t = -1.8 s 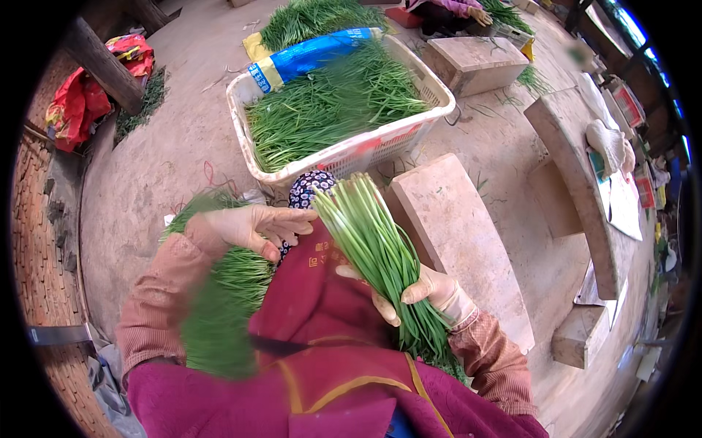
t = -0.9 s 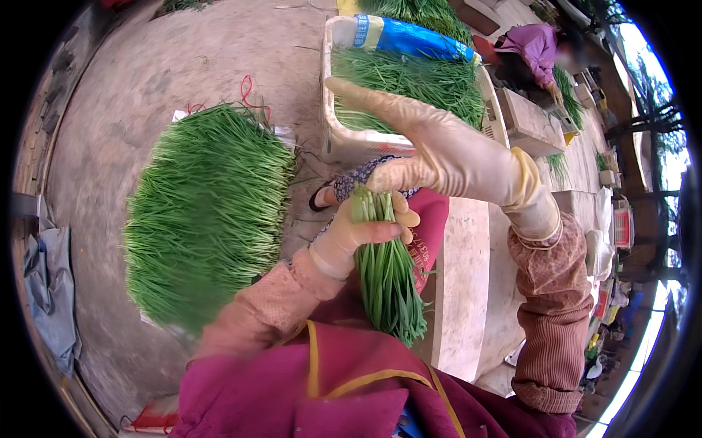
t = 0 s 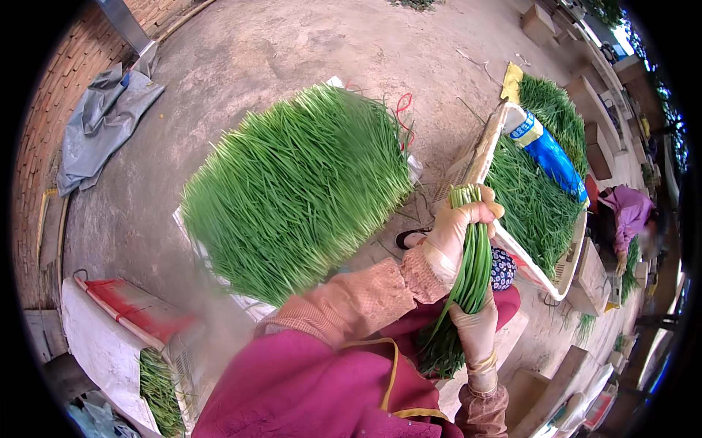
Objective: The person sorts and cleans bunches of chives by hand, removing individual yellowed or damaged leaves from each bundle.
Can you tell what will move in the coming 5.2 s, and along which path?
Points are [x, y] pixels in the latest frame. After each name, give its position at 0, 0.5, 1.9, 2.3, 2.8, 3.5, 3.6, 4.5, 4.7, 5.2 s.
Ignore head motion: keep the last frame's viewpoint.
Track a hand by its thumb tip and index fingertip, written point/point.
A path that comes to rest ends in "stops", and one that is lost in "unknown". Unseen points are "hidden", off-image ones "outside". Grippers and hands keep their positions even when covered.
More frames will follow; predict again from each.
trimmed bunch of chives: [466, 279] [401, 170] hidden hidden hidden hidden hidden hidden hidden hidden
left hand: [489, 214]/[491, 195] [406, 155]/[406, 148] [282, 133]/[280, 125] [324, 132]/[325, 119] [463, 168]/[471, 161] [500, 191]/[501, 185] [501, 192]/[502, 186] [546, 254]/[545, 256] [567, 262]/[554, 280] [541, 254]/[539, 269]
right hand: [445, 304]/[484, 263] [421, 199]/[422, 147] [508, 333]/[505, 322] [525, 312]/[519, 307] [549, 284]/[571, 266] [529, 285]/[550, 262] [529, 285]/[550, 262] [555, 270]/[559, 270] [558, 268]/[560, 270] [532, 278]/[544, 261]

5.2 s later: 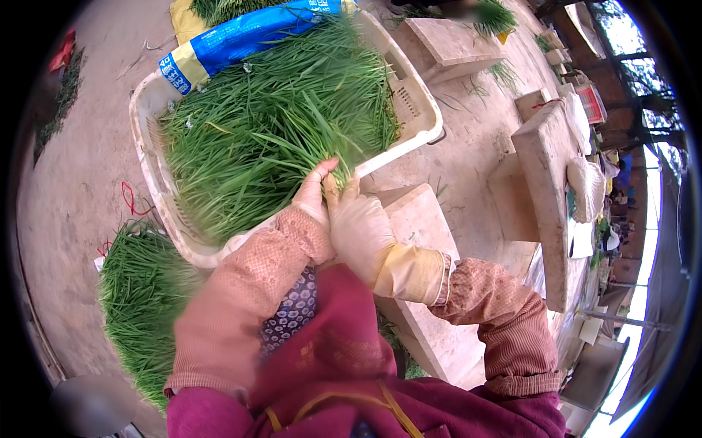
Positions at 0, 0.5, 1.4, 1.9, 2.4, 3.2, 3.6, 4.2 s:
large bunch of chives: [316, 142] [323, 154] [442, 169] [495, 288] [437, 292] [432, 286] [432, 280] [429, 286]
left hand: [337, 159]/[358, 171] [340, 162]/[351, 169] [458, 238]/[460, 238] [473, 327]/[478, 321] [415, 317]/[413, 318] [414, 289]/[405, 287] [416, 316]/[416, 300] [415, 313]/[414, 302]
right hand: [352, 212]/[341, 176] [366, 154]/[368, 143] [485, 285]/[445, 253] [472, 343]/[458, 321] [411, 333]/[405, 323] [432, 315]/[427, 310] [421, 295]/[420, 287] [418, 335]/[403, 330]

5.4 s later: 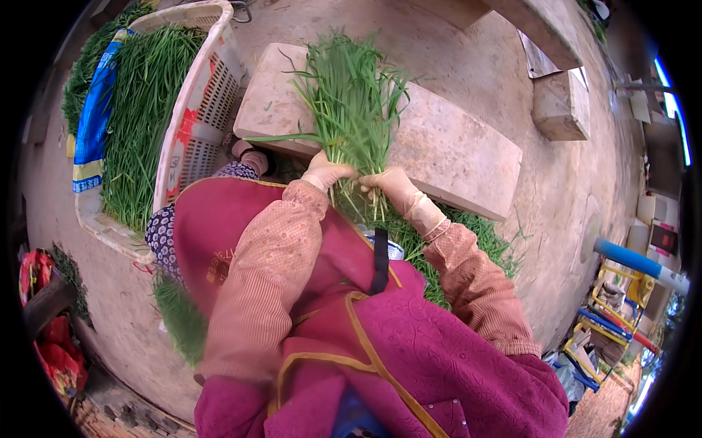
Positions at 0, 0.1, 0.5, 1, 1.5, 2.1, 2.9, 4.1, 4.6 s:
large bunch of chives: [342, 118] [338, 114] [345, 109] [345, 111] [349, 111] [349, 111] [370, 119] [442, 44] [306, 65]
small bunch of chives: [376, 137] [389, 136] [519, 107] [470, 148] [490, 168] stops
left hand: [356, 171]/[350, 148] [353, 170]/[349, 152] [348, 163]/[346, 154] [352, 165]/[351, 156] [357, 168]/[354, 159] [354, 165]/[350, 160] [362, 182]/[366, 164] [423, 141]/[421, 75] [345, 86]/[327, 67]
right hand: [362, 180]/[362, 182] [382, 175]/[381, 179] [514, 157]/[510, 161] [438, 193]/[445, 194] [401, 253]/[397, 267] [500, 161]/[486, 165] [396, 171]/[363, 167] [402, 86]/[400, 69] [382, 62]/[364, 34]

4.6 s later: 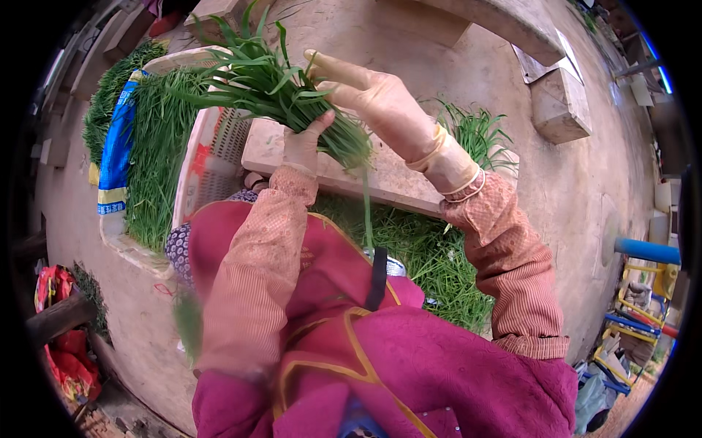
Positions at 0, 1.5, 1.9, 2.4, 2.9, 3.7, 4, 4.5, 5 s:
large bunch of chives: [294, 101] [260, 145] [275, 157] [255, 164] [262, 178] [269, 184] [262, 198] [245, 212] [240, 219]
left hand: [328, 116]/[313, 101] [213, 147]/[229, 129] [224, 155]/[241, 137] [207, 165]/[222, 148] [214, 171]/[226, 151] [223, 173]/[238, 158] [215, 175]/[230, 162] [202, 181]/[218, 171] [209, 195]/[218, 176]
right hand: [334, 91]/[322, 70] [421, 232]/[426, 220] [332, 204]/[322, 193] [413, 225]/[417, 216] [331, 201]/[324, 205] [325, 230]/[323, 191] [350, 232]/[346, 239] [367, 220]/[357, 200] [320, 214]/[310, 214]

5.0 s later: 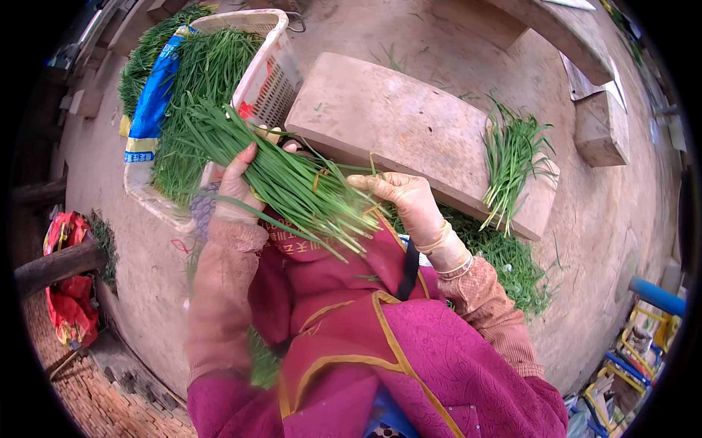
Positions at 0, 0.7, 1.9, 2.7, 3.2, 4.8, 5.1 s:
large bunch of chives: [280, 177] [275, 181] [265, 197] [288, 175] [284, 173] [282, 165] [287, 162]
left hand: [250, 147]/[263, 131] [233, 144]/[244, 127] [217, 162]/[223, 145] [261, 137]/[271, 126] [264, 142]/[281, 132] [233, 142]/[247, 126] [245, 143]/[259, 128]
right hand: [368, 184]/[356, 183] [442, 224]/[434, 217] [432, 242]/[441, 241] [375, 243]/[373, 219] [366, 210]/[364, 203] [436, 226]/[435, 220] [376, 193]/[350, 182]

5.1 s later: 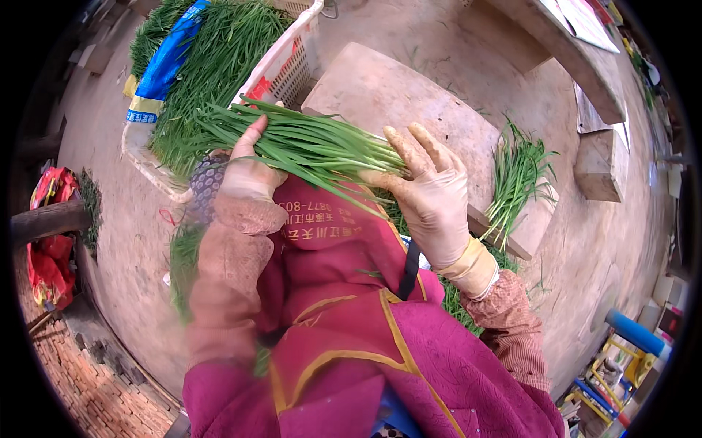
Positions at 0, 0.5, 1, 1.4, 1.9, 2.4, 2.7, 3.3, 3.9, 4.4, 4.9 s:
large bunch of chives: [302, 145] [310, 148] [288, 134] [265, 152] [311, 181] [267, 167] [267, 152] [287, 128] [256, 137] [271, 137] [276, 128]
yellowed chive stalk: hidden hidden [412, 195] [458, 200] [446, 174] [419, 231] hidden hidden hidden hidden hidden
left hand: [262, 117]/[279, 105] [267, 121]/[284, 110] [235, 117]/[253, 105] [222, 111]/[241, 100] [273, 112]/[288, 112] [234, 99]/[261, 75] [228, 82]/[265, 51] [269, 63]/[307, 41] [203, 81]/[237, 41] [224, 81]/[258, 43] [242, 74]/[273, 44]
right hand: [398, 190]/[376, 174] [385, 177]/[377, 169] [448, 216]/[451, 213] [473, 216]/[461, 212] [459, 189]/[442, 181] [462, 240]/[455, 228] [454, 203]/[440, 194] [357, 203]/[368, 186] [425, 223]/[428, 211] [360, 191]/[368, 194] [379, 205]/[359, 187]

